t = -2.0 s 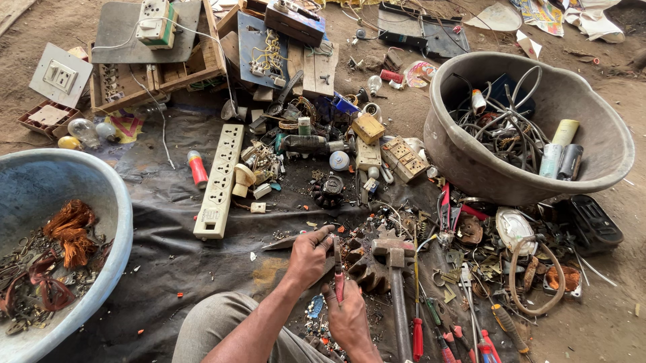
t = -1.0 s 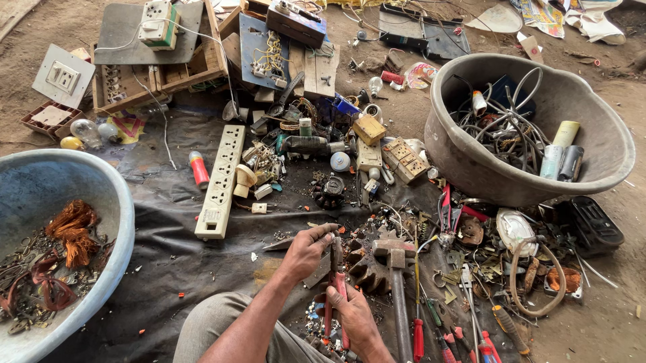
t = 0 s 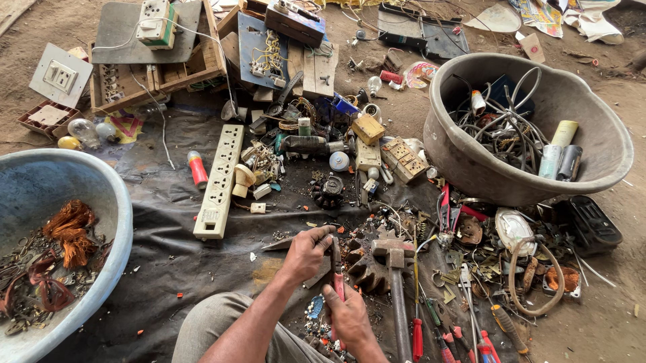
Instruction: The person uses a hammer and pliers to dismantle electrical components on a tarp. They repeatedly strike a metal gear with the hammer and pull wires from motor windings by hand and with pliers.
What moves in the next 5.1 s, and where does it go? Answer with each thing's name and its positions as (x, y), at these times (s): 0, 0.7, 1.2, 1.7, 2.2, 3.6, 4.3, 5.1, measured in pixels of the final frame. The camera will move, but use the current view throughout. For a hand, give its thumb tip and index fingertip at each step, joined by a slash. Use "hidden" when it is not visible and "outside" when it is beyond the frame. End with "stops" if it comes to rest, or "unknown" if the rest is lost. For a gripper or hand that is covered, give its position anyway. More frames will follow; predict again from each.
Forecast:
left hand: (331, 236)/(333, 227) (329, 235)/(336, 226) (330, 237)/(334, 230) (324, 229)/(328, 223) (329, 233)/(330, 225) (330, 234)/(325, 225) (324, 234)/(324, 218) (327, 236)/(329, 221)
right hand: (326, 286)/(330, 302) (331, 289)/(328, 301) (327, 289)/(326, 304) (338, 284)/(341, 299) (325, 289)/(323, 298) stops

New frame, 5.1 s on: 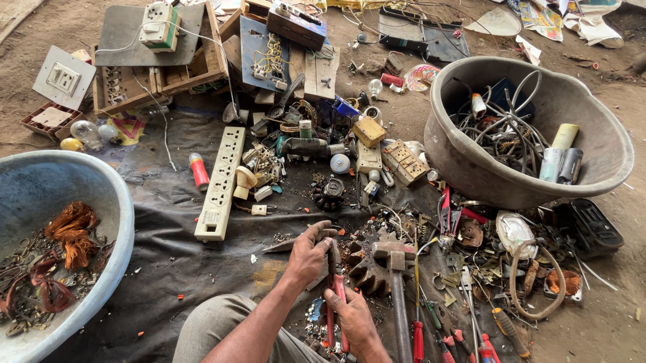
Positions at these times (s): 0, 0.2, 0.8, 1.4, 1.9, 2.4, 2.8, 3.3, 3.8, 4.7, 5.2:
right hand: (328, 291)/(323, 298) (329, 290)/(326, 300) (331, 286)/(327, 296) (330, 289)/(325, 296) (328, 288)/(331, 303) (335, 291)/(331, 298) (329, 293)/(325, 298) (328, 287)/(334, 296) (336, 285)/(333, 298) (330, 288)/(325, 298) (340, 283)/(346, 289)

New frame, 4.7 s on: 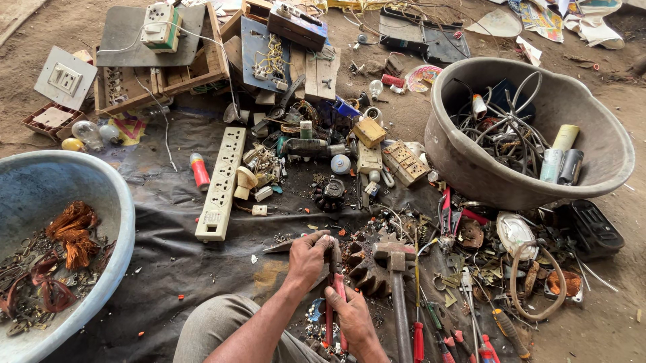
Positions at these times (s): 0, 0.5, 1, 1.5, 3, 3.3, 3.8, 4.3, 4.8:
red-handled pliers: (336, 280) (340, 279) (347, 278) (335, 281) (337, 280) (338, 280) (336, 280) (337, 280) (350, 276)
right hand: (329, 289)/(325, 298) (340, 283)/(346, 289) (338, 281)/(334, 292) (325, 289)/(325, 300) (329, 289)/(325, 297) (326, 287)/(330, 303) (324, 288)/(328, 302) (325, 288)/(327, 305) (340, 282)/(341, 293)

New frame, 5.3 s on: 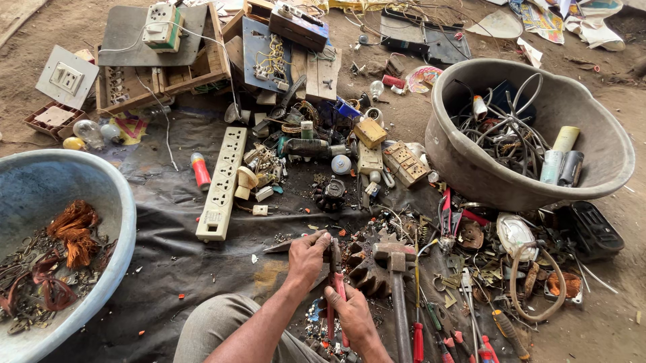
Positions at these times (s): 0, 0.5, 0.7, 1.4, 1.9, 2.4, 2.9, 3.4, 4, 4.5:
right hand: (329, 289)/(325, 296) (328, 290)/(325, 299) (328, 288)/(330, 303) (332, 288)/(324, 292) (328, 288)/(326, 301) (340, 282)/(349, 289) (331, 288)/(331, 297) (331, 289)/(331, 289) (325, 288)/(330, 299) (334, 289)/(329, 300)

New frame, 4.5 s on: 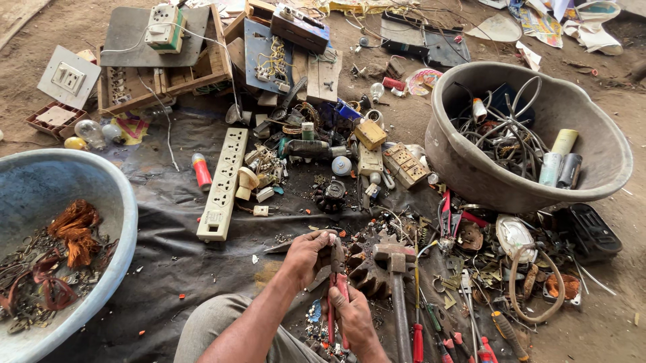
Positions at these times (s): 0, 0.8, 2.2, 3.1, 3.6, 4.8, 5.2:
red-handled pliers: (338, 280) (327, 287) (322, 312) stops
small round metal cap: (332, 239) (319, 229) (364, 264) (352, 256) (350, 259) stops
left hand: (326, 231)/(336, 234) (307, 222)/(320, 221) (330, 240)/(327, 240) (346, 258)/(351, 254) (344, 263)/(348, 262) (350, 260)/(351, 259) (350, 258)/(352, 261)
right hand: (334, 289)/(328, 299) (316, 301)/(327, 308) (379, 262)/(364, 260) (362, 262)/(354, 256) (356, 263)/(353, 253) (368, 260)/(345, 265) (369, 260)/(346, 265)

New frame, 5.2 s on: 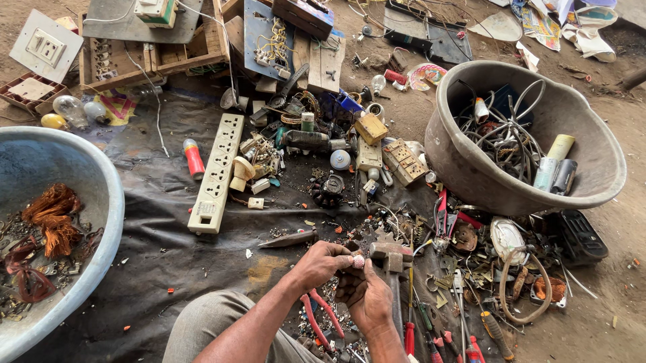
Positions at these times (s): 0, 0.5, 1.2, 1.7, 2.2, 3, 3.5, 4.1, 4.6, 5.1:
red-handled pliers: (317, 309) (317, 309) (317, 309) (317, 309) (317, 309) (317, 309) (315, 310) (360, 283) (339, 267) (342, 273)
small brownish electrical component: (318, 174) (318, 174) (318, 174) (318, 174) (326, 166) (340, 251) (331, 232) (318, 224) (333, 229) (329, 226)
left hand: (354, 259)/(355, 262) (327, 237)/(329, 229) (325, 220)/(327, 227) (295, 207)/(296, 204) (300, 209)/(300, 209) (338, 240)/(342, 242) (322, 226)/(328, 230) (313, 214)/(319, 215) (326, 222)/(328, 224) (324, 220)/(327, 222)
right hand: (373, 261)/(349, 265) (351, 275)/(352, 259) (354, 263)/(349, 232) (331, 212)/(332, 200) (327, 162)/(332, 172) (358, 255)/(353, 249) (319, 323)/(335, 310) (356, 318)/(352, 280) (347, 308)/(336, 280) (348, 312)/(337, 291)

